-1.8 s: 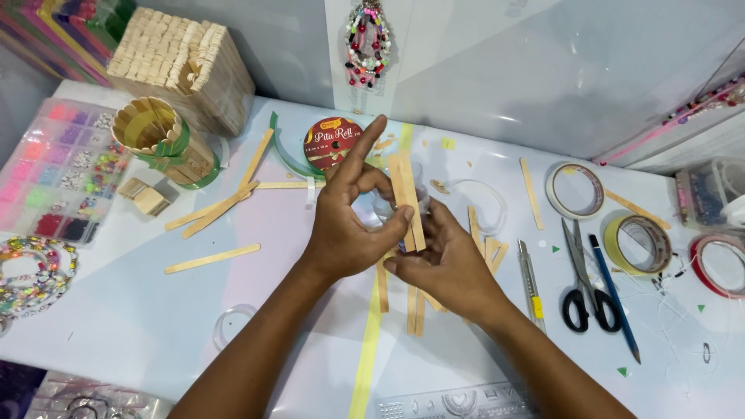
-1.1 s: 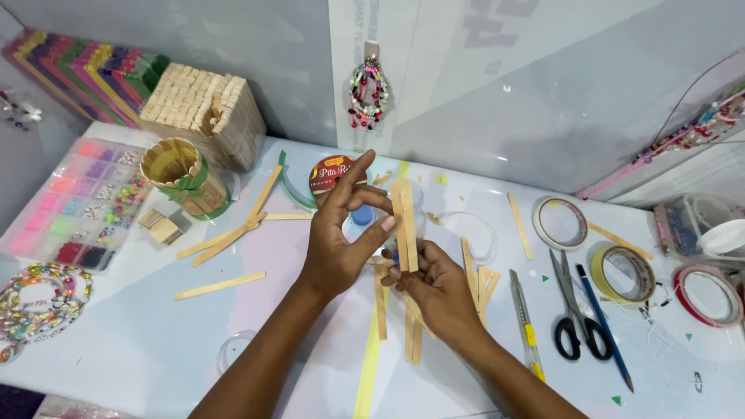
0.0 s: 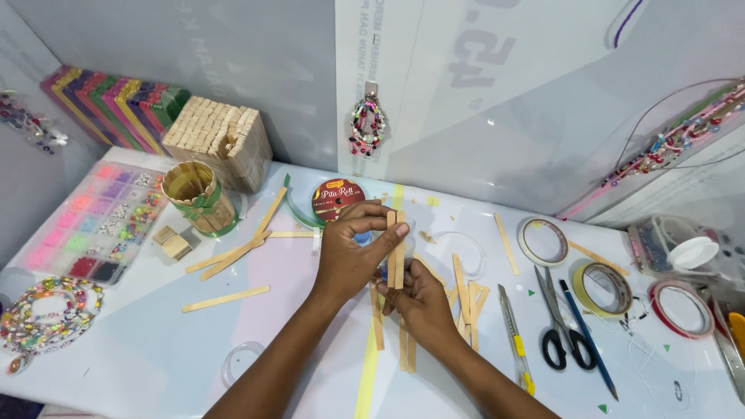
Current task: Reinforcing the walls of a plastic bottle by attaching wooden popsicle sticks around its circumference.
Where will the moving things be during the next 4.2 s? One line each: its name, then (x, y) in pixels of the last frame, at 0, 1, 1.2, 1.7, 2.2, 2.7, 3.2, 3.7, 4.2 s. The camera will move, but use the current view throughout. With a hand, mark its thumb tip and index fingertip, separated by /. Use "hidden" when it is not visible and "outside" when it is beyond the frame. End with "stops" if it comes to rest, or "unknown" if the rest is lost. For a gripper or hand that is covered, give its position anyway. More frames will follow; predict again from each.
clear plastic bottle with attached popsicle sticks: (393, 249) (394, 248) (395, 248) (394, 248) (393, 246) (390, 238) stops
left hand: (404, 228)/(400, 227) (401, 224)/(396, 234) (401, 225)/(394, 234) (405, 230)/(398, 228) (402, 250)/(387, 243) (401, 242)/(384, 238) (396, 229)/(380, 235) (400, 233)/(387, 235) (398, 234)/(387, 237)
right hand: (380, 285)/(384, 274) (381, 283)/(385, 276) (381, 284)/(386, 276) (379, 284)/(384, 270) (381, 283)/(386, 267) (388, 278)/(390, 258) (407, 267)/(403, 266) (409, 261)/(400, 265) (412, 259)/(403, 263)

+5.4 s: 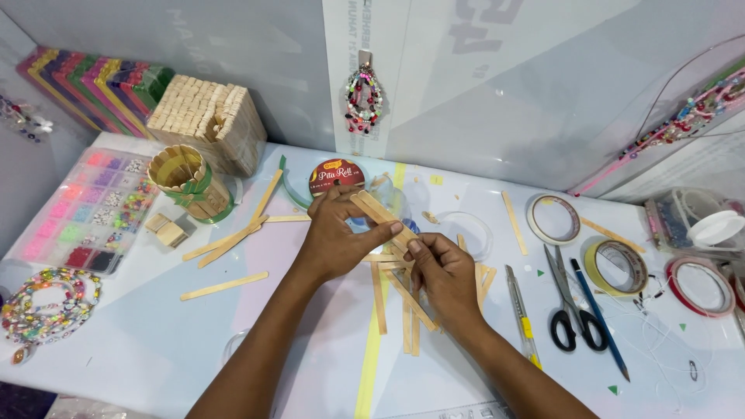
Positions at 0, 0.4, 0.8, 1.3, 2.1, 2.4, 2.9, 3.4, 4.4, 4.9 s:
wooden popsicle stick: hidden hidden hidden hidden (489, 246) (487, 224) (414, 218) (404, 226) stops
wooden popsicle stick: hidden hidden hidden hidden (470, 260) (444, 248) hidden hidden hidden hidden
left hand: (401, 226)/(391, 221) (399, 227)/(391, 221) (398, 229)/(390, 219) (392, 234)/(383, 229) (387, 229)/(381, 229) (389, 231)/(381, 234) (403, 250)/(395, 242) (406, 253)/(398, 246) stops
right hand: (416, 241)/(407, 246) (417, 240)/(408, 245) (418, 240)/(411, 240) (438, 272)/(437, 269) (515, 263)/(518, 276) (511, 247)/(512, 256) (434, 251)/(427, 239) (427, 255)/(421, 245) (420, 257)/(418, 249) (419, 258)/(417, 250)

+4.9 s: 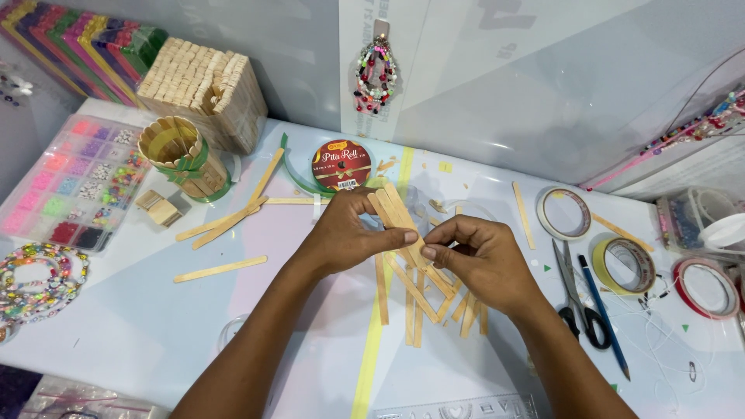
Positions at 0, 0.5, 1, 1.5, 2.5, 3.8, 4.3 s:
clear plastic bottle with attached popsicle sticks: (398, 225) (399, 226) (398, 225) (396, 220) (397, 218) (397, 217) (396, 208)
wooden popsicle stick: (409, 220) (409, 224) (408, 222) (405, 215) (408, 211) (406, 210) (401, 201)
left hand: (415, 247)/(409, 237) (416, 244)/(411, 235) (415, 240)/(410, 234) (414, 239)/(413, 230) (412, 226)/(411, 213) (409, 227)/(411, 216) (410, 216)/(409, 204)
right hand: (428, 250)/(426, 242) (429, 254)/(428, 245) (426, 260)/(426, 246) (430, 246)/(424, 243) (437, 237)/(428, 235) (431, 236)/(424, 234) (426, 258)/(434, 203)

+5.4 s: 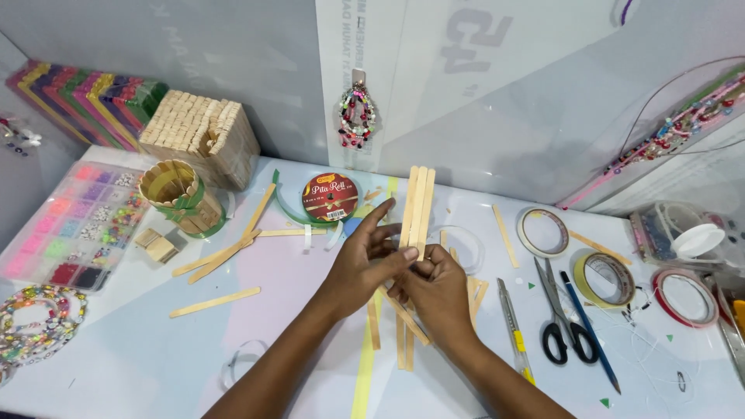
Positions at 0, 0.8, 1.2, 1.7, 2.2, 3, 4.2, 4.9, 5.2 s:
clear plastic bottle with attached popsicle sticks: (413, 215) (402, 233) (401, 234) (346, 194) (333, 186) (336, 190) (348, 196) (382, 219) (380, 223)
wooden popsicle stick: (426, 214) (413, 233) (413, 234) (358, 190) (346, 182) (348, 186) (360, 194) (391, 219) (386, 222)
left hand: (414, 256)/(390, 203) (411, 242)/(385, 199) (410, 242)/(385, 199) (364, 202)/(331, 164) (351, 196)/(315, 160) (349, 200)/(329, 163) (362, 208)/(347, 168) (390, 230)/(396, 212) (383, 231)/(398, 218)
right hand: (391, 263)/(405, 263) (380, 276)/(394, 265) (379, 276)/(394, 267) (405, 286)/(409, 277) (405, 293)/(399, 288) (577, 312)/(596, 327) (423, 292)/(427, 291) (454, 259)/(447, 247) (451, 264)/(446, 253)

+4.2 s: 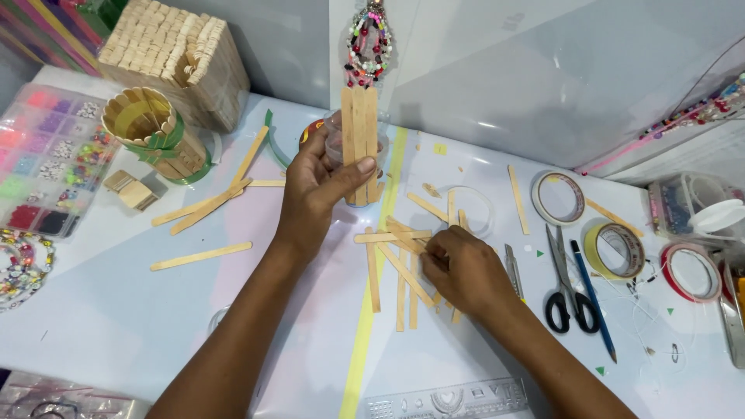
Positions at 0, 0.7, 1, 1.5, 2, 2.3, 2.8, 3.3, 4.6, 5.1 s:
clear plastic bottle with attached popsicle sticks: (357, 147) (395, 176) (394, 181) (401, 184) (402, 180) (418, 189) (438, 178) (437, 165) (447, 178) (432, 180)
wooden popsicle stick: (371, 144) (405, 177) (400, 180) (408, 185) (412, 184) (430, 194) (446, 183) (448, 169) (455, 182) (438, 186)
wooden popsicle stick: hidden (466, 209) (461, 216) (445, 225) (484, 192) (513, 195) (526, 184) (569, 161) (494, 183) (464, 208)
left hand: (376, 162)/(356, 112) (406, 190)/(411, 169) (399, 191)/(413, 175) (404, 197)/(424, 167) (414, 196)/(392, 144) (429, 218)/(415, 155) (382, 175)/(407, 176) (397, 201)/(416, 180) (411, 213)/(431, 195) (379, 185)/(401, 181)
right hand: (428, 257)/(431, 255) (469, 225)/(461, 211) (464, 230)/(459, 217) (453, 231)/(441, 230) (485, 210)/(467, 189) (481, 200)/(471, 178) (485, 184)/(474, 181) (564, 155)/(527, 130) (502, 162)/(519, 123) (495, 197)/(492, 186)

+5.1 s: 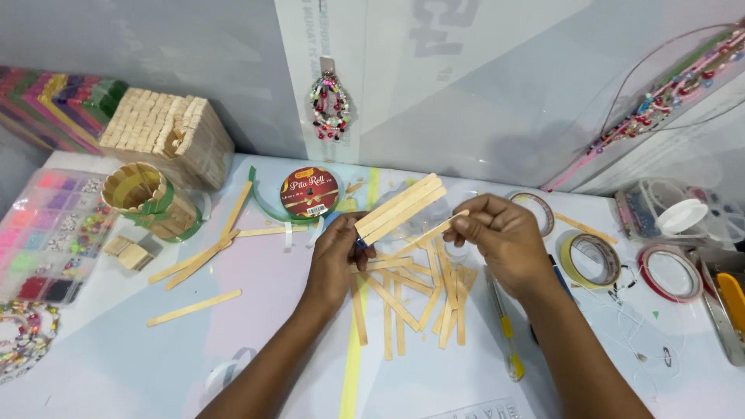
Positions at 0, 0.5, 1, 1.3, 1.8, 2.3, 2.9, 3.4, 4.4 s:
clear plastic bottle with attached popsicle sticks: (399, 212) (422, 232) (415, 234) (417, 232) (421, 236) stops
wooden popsicle stick: (405, 216) (428, 236) (421, 240) (422, 238) (426, 242) stops
wooden popsicle stick: (430, 234) (424, 258) (418, 266) (424, 256) (427, 255) stops
left hand: (350, 222)/(372, 216) (369, 230)/(379, 234) (368, 219)/(365, 234) (366, 219)/(368, 234) (370, 223)/(372, 239) stops
right hand: (454, 221)/(452, 211) (460, 245)/(454, 244) (452, 246)/(448, 247) (463, 244)/(458, 246) stops

